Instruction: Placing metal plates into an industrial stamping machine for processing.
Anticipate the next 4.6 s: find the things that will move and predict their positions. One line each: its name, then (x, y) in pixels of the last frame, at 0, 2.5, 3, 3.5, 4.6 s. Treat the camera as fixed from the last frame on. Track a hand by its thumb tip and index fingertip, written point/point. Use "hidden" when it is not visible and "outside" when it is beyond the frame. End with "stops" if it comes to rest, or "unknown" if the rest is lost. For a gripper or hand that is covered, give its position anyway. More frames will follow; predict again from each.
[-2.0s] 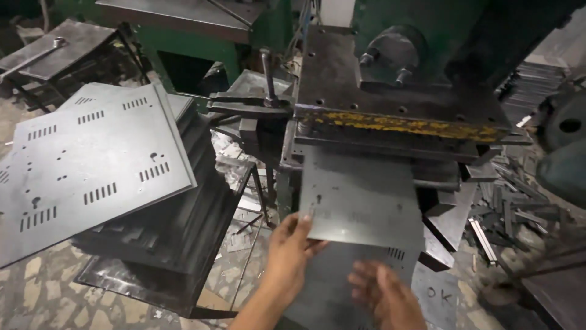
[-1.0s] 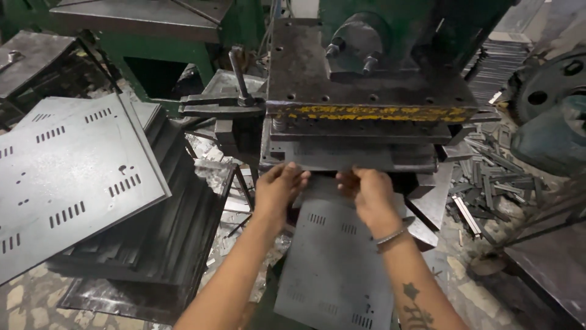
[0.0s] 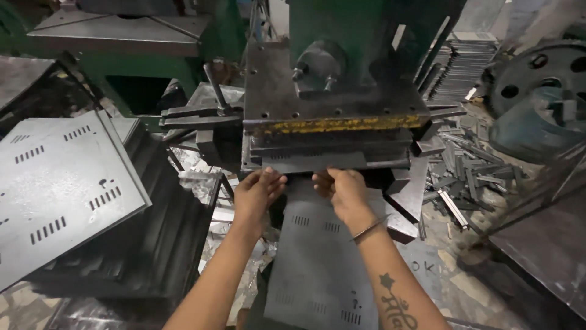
slotted gray metal plate: (313, 159) (311, 244) stops
slotted gray metal plate: (48, 194) (41, 195) outside (295, 249) (330, 157)
left hand: (267, 167)/(270, 170) outside outside (240, 325)/(235, 288) (281, 177)/(286, 177)

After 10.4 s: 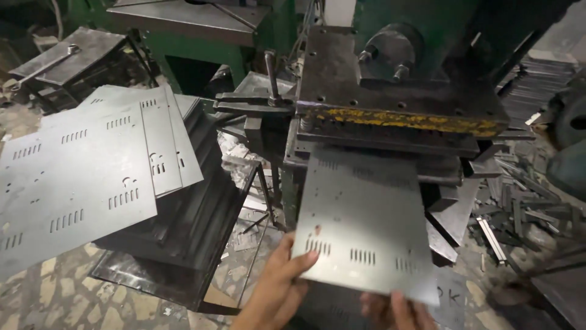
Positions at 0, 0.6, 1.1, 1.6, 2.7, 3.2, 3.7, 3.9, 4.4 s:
slotted gray metal plate: (364, 220) (382, 158) (359, 155) (359, 155) (377, 211) (362, 267) stops
slotted gray metal plate: (71, 183) (71, 183) (71, 183) (71, 183) (71, 183) (80, 179) (271, 194) (324, 187) (391, 169)
left hand: (311, 258)/(310, 237) (335, 168)/(338, 171) (308, 165)/(311, 167) (308, 166)/(310, 167) unknown
right hand: (404, 286)/(394, 271) (405, 169)/(400, 171) (380, 166)/(377, 169) (379, 167)/(377, 171) (407, 281)/(398, 273) unknown

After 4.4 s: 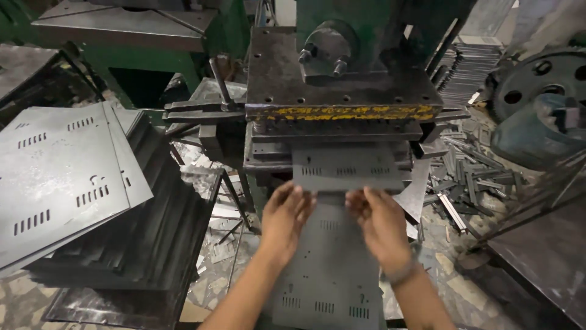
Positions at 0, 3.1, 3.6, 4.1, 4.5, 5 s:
slotted gray metal plate: (346, 165) (340, 240) (332, 265) stops
slotted gray metal plate: (41, 182) (41, 182) (190, 207) (328, 230) (349, 162) (349, 151)
right hand: (369, 190)/(363, 190) (356, 292)/(345, 304) unknown

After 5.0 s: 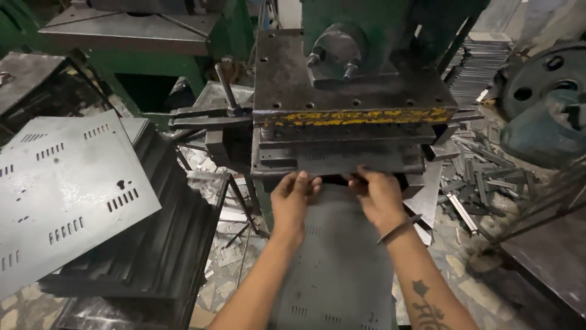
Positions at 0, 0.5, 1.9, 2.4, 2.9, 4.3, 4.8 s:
slotted gray metal plate: (350, 159) (324, 160) (336, 272) stops
slotted gray metal plate: (62, 194) (62, 194) (62, 194) (120, 184) (237, 174) (327, 160) (326, 159)
left hand: (302, 174)/(305, 175) (276, 175)/(279, 175) outside/(14, 289) (60, 275)/(84, 270) (209, 238)/(224, 233) (283, 173)/(292, 178) (279, 175)/(286, 181)
right hand: (359, 166)/(361, 170) (333, 169)/(341, 171) unknown

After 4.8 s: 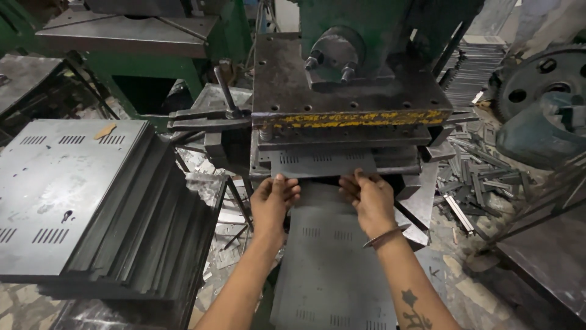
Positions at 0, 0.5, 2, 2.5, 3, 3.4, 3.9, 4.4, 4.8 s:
slotted gray metal plate: (324, 161) (326, 164) (332, 278) stops
slotted gray metal plate: (48, 192) (48, 192) outside outside (325, 260) (345, 186) (346, 164) (323, 165) (323, 163)
left hand: (278, 176)/(285, 183) (280, 173)/(286, 177) outside outside (263, 277)/(267, 268) (293, 204)/(300, 201) (301, 179)/(306, 181) (277, 180)/(279, 182) (278, 180)/(281, 182)

